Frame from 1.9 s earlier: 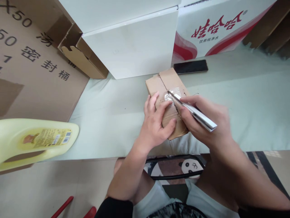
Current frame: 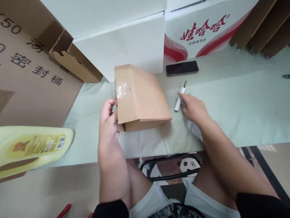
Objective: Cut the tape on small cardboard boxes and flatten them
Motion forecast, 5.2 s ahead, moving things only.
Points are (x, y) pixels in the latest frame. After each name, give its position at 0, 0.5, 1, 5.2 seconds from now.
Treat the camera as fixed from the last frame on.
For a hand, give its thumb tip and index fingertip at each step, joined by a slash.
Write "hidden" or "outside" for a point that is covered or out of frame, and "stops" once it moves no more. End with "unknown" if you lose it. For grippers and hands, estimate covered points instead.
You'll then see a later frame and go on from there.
small taped cardboard box: (141, 99) (147, 95) (150, 95) outside
left hand: (125, 106)/(116, 107) (121, 112)/(119, 102) (123, 110)/(123, 109) (144, 105)/(143, 105)
right hand: (185, 105)/(178, 94) (173, 106)/(167, 94) (170, 105)/(178, 95) (287, 48)/outside

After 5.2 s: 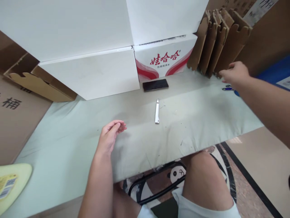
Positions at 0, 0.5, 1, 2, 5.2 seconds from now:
small cardboard box with notched flaps: (41, 84) (41, 84) (41, 84) (59, 127) (105, 128)
left hand: (122, 124)/(122, 123) (109, 128)/(112, 127) (78, 135)/(85, 133) (36, 150)/(40, 149) (50, 136)/(67, 121)
right hand: (218, 73)/(228, 67) (146, 124)/(142, 124) (75, 109)/(69, 109) (103, 128)/(99, 128) unknown

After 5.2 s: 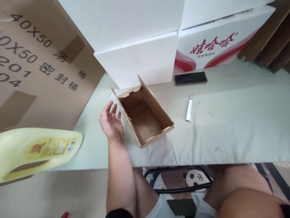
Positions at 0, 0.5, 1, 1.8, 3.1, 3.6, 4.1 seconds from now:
small cardboard box with notched flaps: (143, 114) (143, 114) (150, 143) (159, 142) (162, 139) (160, 139) (158, 133)
left hand: (100, 113)/(110, 103) (103, 112)/(109, 102) (123, 121)/(111, 97) (130, 117)/(127, 102) (132, 115)/(128, 103) (129, 110)/(129, 103) (142, 113)/(135, 101)

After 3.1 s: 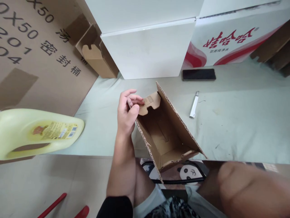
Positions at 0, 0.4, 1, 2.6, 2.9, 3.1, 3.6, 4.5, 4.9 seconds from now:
small cardboard box with notched flaps: (167, 132) (165, 131) (163, 125) (175, 100) (165, 94) (171, 92) (172, 102) (174, 101) (171, 102)
left hand: (139, 104)/(136, 92) (137, 99)/(136, 92) (149, 104)/(142, 91) (134, 105)/(141, 96) (143, 99)/(152, 101) (149, 99)/(158, 106) (154, 108)/(151, 118) (172, 116)/(168, 107) (170, 119)/(164, 94)

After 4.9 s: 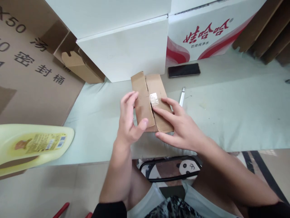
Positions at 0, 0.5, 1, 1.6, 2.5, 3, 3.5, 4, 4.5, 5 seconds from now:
white utility knife: (182, 97) (182, 97) (182, 97) (182, 97) (182, 92) (177, 96) (230, 102) (173, 116) (176, 119) (172, 121)
small cardboard box with notched flaps: (152, 103) (151, 102) (151, 102) (153, 103) (153, 103) (152, 103) (159, 105) (154, 104) stops
left hand: (150, 120)/(143, 96) (141, 112)/(136, 93) (148, 114)/(145, 94) (145, 111)/(148, 100) (147, 112)/(148, 100) (153, 113)/(151, 101) (160, 117)/(156, 101) (159, 117)/(157, 105) (159, 117)/(156, 105) (157, 116)/(154, 106)
right hand: (153, 134)/(152, 109) (156, 133)/(157, 105) (156, 132)/(153, 112) (180, 102)/(176, 98) (172, 114)/(172, 104) (167, 123)/(168, 105) (221, 103)/(212, 90) (161, 121)/(162, 115) (165, 115)/(166, 112) (164, 116)/(164, 116)

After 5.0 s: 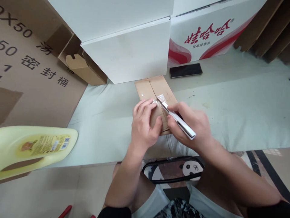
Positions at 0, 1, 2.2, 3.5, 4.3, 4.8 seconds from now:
white utility knife: (178, 120) hidden (183, 98) hidden hidden hidden
small cardboard box with notched flaps: (157, 104) (162, 105) (162, 104) (152, 93) stops
left hand: (161, 116)/(158, 106) (159, 115)/(156, 105) (160, 125)/(159, 108) (132, 105)/(128, 101) (129, 106)/(128, 109) (122, 102)/(123, 110)

